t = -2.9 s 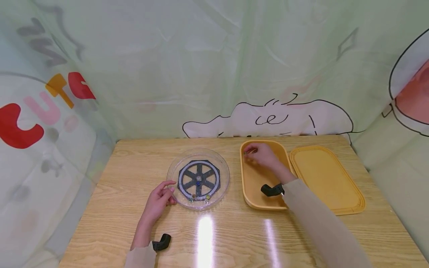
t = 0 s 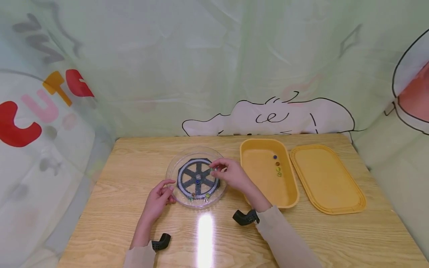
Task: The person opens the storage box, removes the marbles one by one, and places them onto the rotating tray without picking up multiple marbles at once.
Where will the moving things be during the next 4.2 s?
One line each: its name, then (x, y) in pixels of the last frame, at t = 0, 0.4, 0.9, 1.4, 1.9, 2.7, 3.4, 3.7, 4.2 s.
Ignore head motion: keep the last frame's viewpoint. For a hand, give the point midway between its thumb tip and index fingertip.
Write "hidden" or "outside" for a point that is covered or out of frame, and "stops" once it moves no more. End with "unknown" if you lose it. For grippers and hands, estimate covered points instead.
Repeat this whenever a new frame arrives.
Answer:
green glass marble: (212, 170) (208, 177) (175, 194) stops
right hand: (220, 170) (220, 171) (232, 163) (259, 150) (266, 149) (266, 149) (268, 154) stops

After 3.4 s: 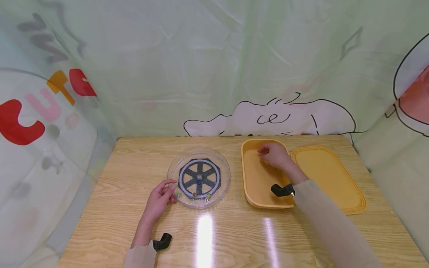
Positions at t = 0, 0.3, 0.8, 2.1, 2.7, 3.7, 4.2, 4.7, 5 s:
right hand: (269, 155) (270, 155) (270, 155) (284, 157) (287, 166) (289, 183) (289, 192) (292, 199) (293, 201)

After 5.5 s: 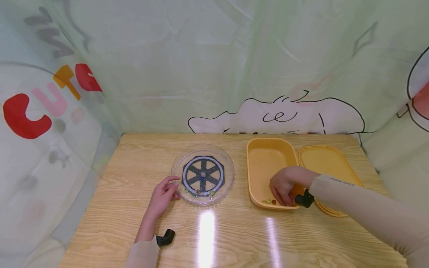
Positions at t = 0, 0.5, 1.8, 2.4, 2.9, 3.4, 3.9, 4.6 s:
blue glass marble: hidden hidden hidden (273, 191) (267, 178) (241, 169) (220, 169) (206, 198)
right hand: (298, 205) (297, 207) (294, 206) (286, 189) (277, 178) (253, 169) (231, 170) (230, 168)

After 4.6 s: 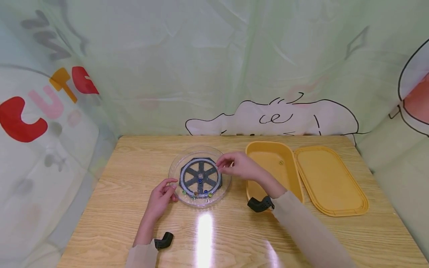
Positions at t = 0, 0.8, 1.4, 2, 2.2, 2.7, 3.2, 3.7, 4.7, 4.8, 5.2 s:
yellow glass marble: hidden hidden hidden (248, 179) (249, 180) (249, 179) (250, 171) (253, 164) (232, 168) (230, 168) (222, 170)
right hand: (228, 169) (253, 162) (259, 172) (258, 179) (258, 181) (258, 181) (260, 173) (261, 164) (241, 169) (239, 169) (231, 171)

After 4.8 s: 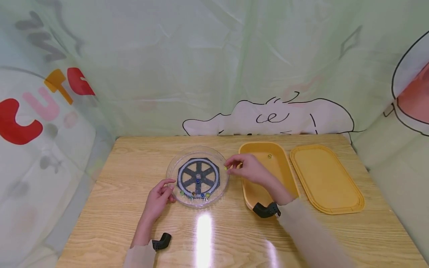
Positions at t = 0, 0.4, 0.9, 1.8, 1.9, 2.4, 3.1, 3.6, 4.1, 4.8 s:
yellow glass marble: (227, 168) (218, 170) (209, 177) (184, 170) stops
right hand: (237, 169) (228, 171) (219, 177) (236, 168) (240, 166) (258, 162) (262, 191) (266, 202) (265, 206) (261, 203)

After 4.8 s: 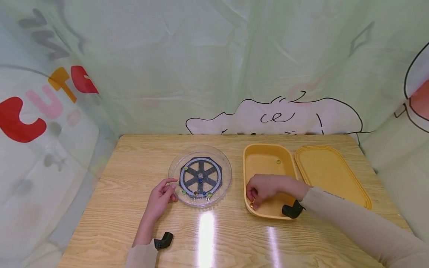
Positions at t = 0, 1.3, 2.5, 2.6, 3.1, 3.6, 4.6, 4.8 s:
red glass marble: (252, 205) (250, 192) (250, 180) (251, 178) (245, 168) (230, 167) (217, 170) (195, 192)
right hand: (264, 204) (260, 193) (259, 181) (259, 180) (254, 168) (239, 167) (227, 170) (227, 170)

